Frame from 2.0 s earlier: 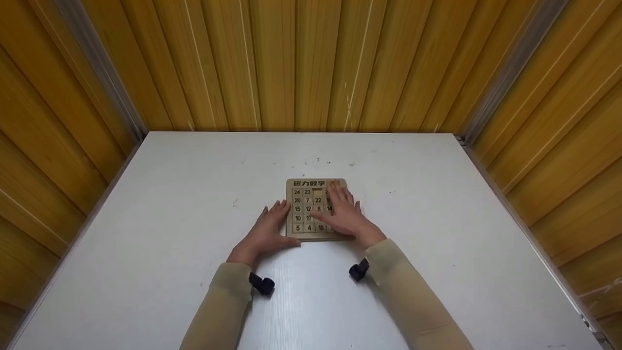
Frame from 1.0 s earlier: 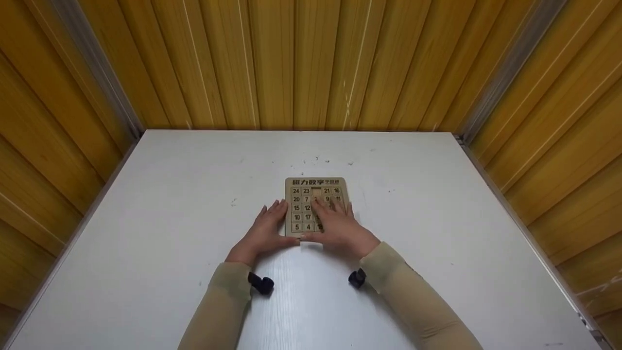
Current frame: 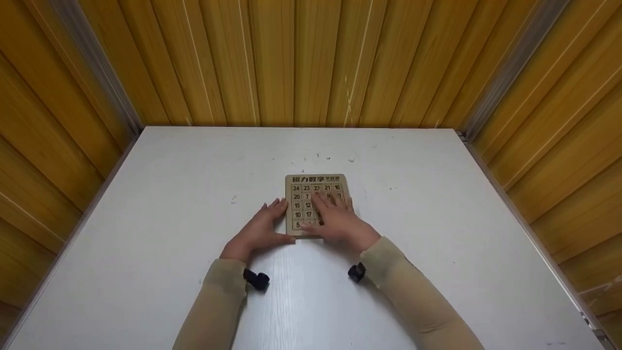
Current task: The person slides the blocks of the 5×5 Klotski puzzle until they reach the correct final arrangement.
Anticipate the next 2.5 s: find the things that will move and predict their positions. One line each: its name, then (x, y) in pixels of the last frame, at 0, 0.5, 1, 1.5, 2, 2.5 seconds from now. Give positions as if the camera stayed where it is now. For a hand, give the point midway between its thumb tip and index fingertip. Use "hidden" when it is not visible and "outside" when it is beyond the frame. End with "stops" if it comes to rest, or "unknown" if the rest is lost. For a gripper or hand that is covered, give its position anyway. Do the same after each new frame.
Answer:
right hand: (312, 211) (313, 224) (312, 216) (313, 223) (314, 236) (311, 227)

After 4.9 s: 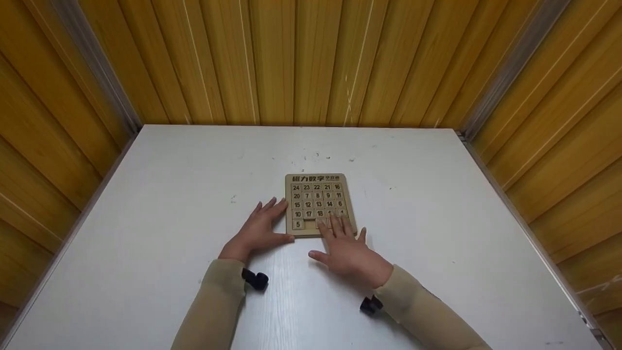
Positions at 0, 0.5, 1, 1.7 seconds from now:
right hand: (320, 239) (301, 238) (306, 239) (302, 228)

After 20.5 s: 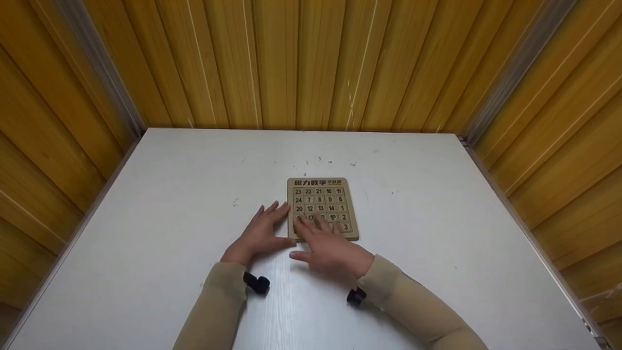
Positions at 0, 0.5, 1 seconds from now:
right hand: (297, 240) (298, 252) (300, 227)

